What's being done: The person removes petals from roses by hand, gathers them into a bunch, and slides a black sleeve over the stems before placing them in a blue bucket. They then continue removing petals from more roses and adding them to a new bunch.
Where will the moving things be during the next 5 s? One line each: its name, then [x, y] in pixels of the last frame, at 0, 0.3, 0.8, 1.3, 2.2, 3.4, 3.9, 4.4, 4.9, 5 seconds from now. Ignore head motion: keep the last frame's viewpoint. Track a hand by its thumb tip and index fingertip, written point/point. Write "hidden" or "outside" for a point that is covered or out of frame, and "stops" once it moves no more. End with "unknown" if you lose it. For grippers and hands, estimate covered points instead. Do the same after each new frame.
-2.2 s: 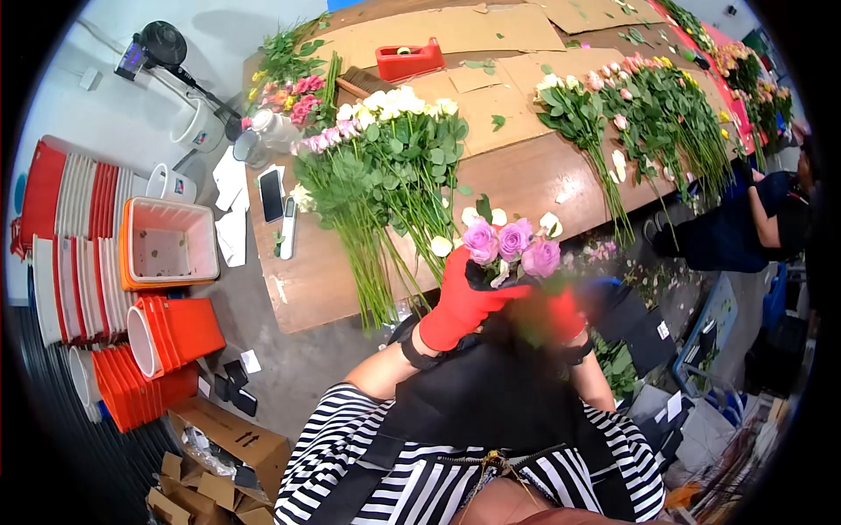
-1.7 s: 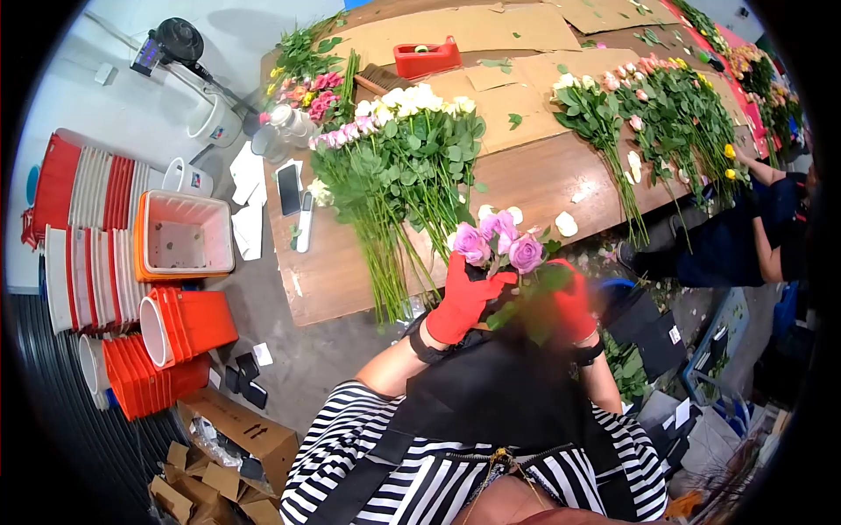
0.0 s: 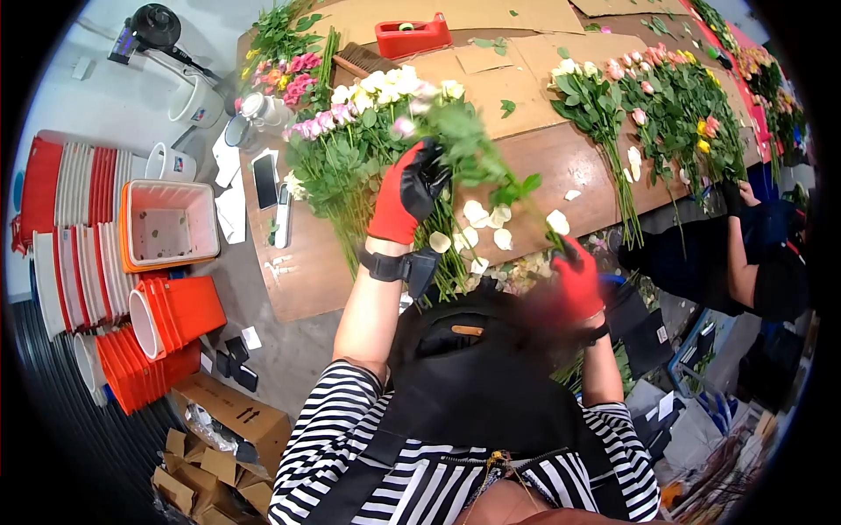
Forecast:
bunch of pink roses: [470, 151] [530, 133] stops
pair of cream roses: hidden hidden [437, 140] [412, 120] [447, 182] [459, 256] [467, 264] [455, 262] [465, 258] [459, 254]
left hand: [421, 157]/[430, 142] [398, 216]/[407, 205] [372, 244]/[383, 235] [376, 238]/[383, 228] [432, 198]/[436, 171] [469, 278]/[473, 257] [479, 285]/[479, 267] [468, 267]/[464, 242] [477, 261]/[449, 227] [473, 264]/[456, 231]
right hand: [554, 261]/[557, 237] [556, 222]/[561, 207] [474, 204]/[482, 184] [458, 195]/[466, 182] [515, 284]/[513, 269] [565, 278]/[560, 257] [515, 271]/[538, 239] [540, 276]/[567, 249] [522, 271]/[549, 250] [538, 272]/[559, 247]

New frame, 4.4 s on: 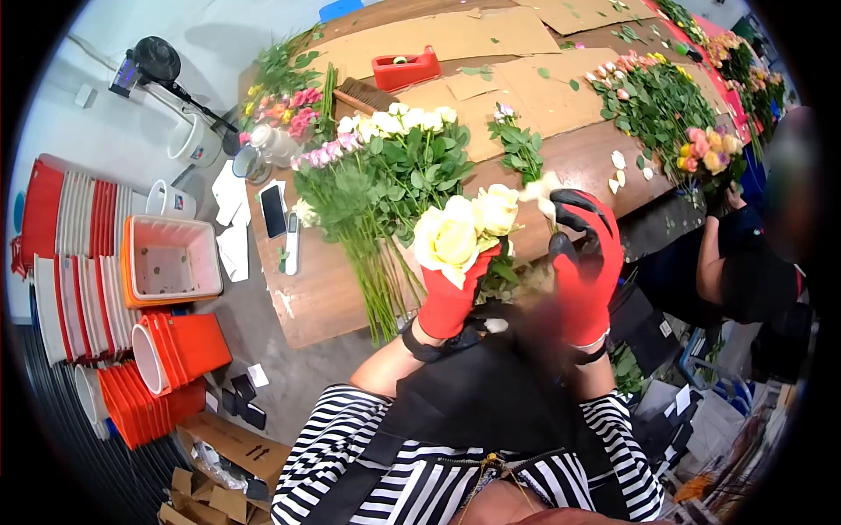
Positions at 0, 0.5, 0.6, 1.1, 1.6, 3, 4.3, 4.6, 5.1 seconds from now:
pair of cream roses: [473, 247] [481, 243] [476, 239] [481, 240] [479, 245] [517, 221] [511, 225] [522, 229] [508, 223]
left hand: [485, 251]/[478, 230] [491, 246]/[465, 217] [488, 248]/[472, 219] [495, 247]/[477, 216] [477, 254]/[480, 228] [524, 244]/[508, 190] [519, 247]/[497, 211] [528, 248]/[496, 218] [520, 239]/[488, 209]
right hand: [548, 244]/[566, 215] [532, 242]/[552, 219] [546, 242]/[559, 218] [529, 237]/[549, 207] [545, 232]/[550, 193] [521, 238]/[551, 190] [636, 233]/[627, 196] [561, 245]/[590, 208] [616, 242]/[602, 212]

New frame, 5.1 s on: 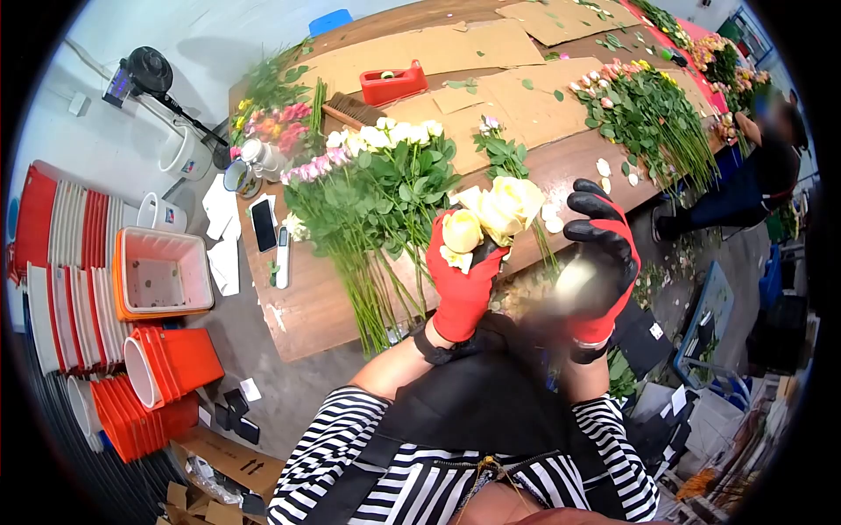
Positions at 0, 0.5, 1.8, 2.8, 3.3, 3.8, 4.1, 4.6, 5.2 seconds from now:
pair of cream roses: [491, 232] [494, 232] [491, 237] [493, 232] [516, 250] [477, 195] [534, 149] [517, 159] [517, 159]
single cream rose: hidden hidden hidden hidden hidden hidden hidden [432, 174] [405, 191]
left hand: [503, 248]/[472, 220] [496, 248]/[481, 224] [484, 261]/[494, 243] [493, 250]/[494, 230] [528, 267]/[526, 249] [453, 162]/[464, 157] [447, 206]/[461, 199] [377, 263]/[384, 252] [379, 215]/[387, 203]
right hand: [594, 246]/[580, 218] [520, 259]/[540, 243] [586, 261]/[579, 224] [546, 280]/[551, 246] [565, 239]/[560, 224] [534, 302]/[539, 268] [560, 231]/[567, 208] [474, 229]/[482, 209] [495, 254]/[488, 238]

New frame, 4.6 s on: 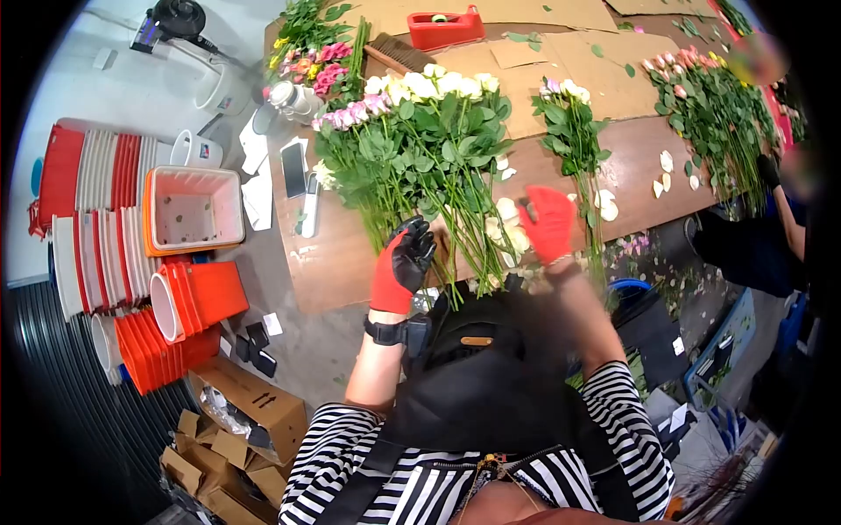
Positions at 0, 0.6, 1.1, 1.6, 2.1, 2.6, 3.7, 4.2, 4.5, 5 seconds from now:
single cream rose: [481, 138] [446, 156] [506, 217] [541, 246] [541, 247] [541, 237] [546, 230] [530, 213] [480, 158] [592, 138]
left hand: [405, 233]/[416, 220] [413, 182]/[423, 169] [492, 243]/[490, 213] [522, 275]/[522, 235] [532, 270]/[515, 232] [530, 257]/[518, 225] [517, 257]/[509, 215] [511, 234]/[517, 232] [507, 195]/[498, 143] [436, 220]/[443, 204]
right hand: [519, 208]/[532, 187] [538, 245]/[534, 226] [570, 278]/[585, 248] [604, 262]/[609, 236] [559, 270]/[590, 241] [608, 291]/[622, 235] [572, 259]/[609, 209] [656, 284]/[642, 266] [543, 307]/[567, 260] [606, 200]/[618, 183]

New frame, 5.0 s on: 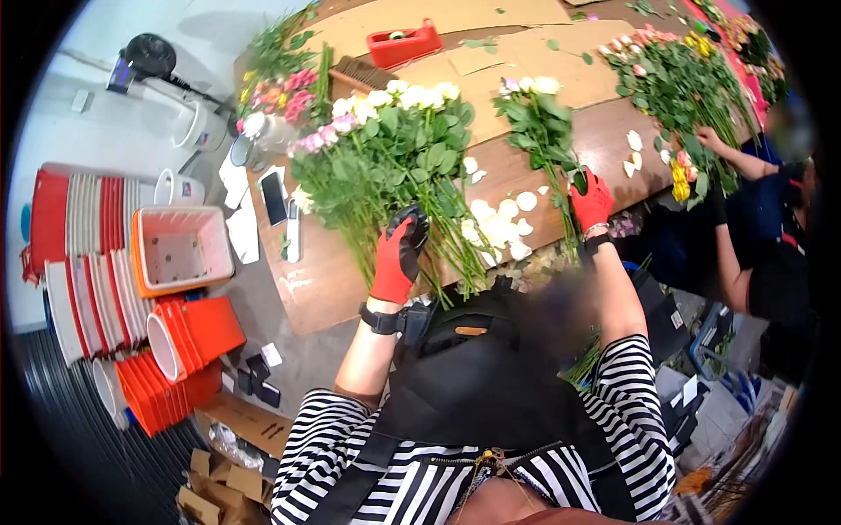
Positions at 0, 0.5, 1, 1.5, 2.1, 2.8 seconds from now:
bunch of pink roses: hidden [350, 178] [346, 170] [343, 167] [326, 102] [402, 188]
left hand: [410, 227]/[415, 211] [372, 252]/[356, 248] [379, 253]/[364, 241] [362, 241]/[350, 236] [321, 203]/[307, 186] [372, 173]/[414, 143]
right hand: [576, 187]/[586, 168] [397, 251]/[394, 229] [382, 222]/[389, 205] [374, 216]/[379, 208] [389, 181]/[390, 153] [511, 288]/[512, 261]

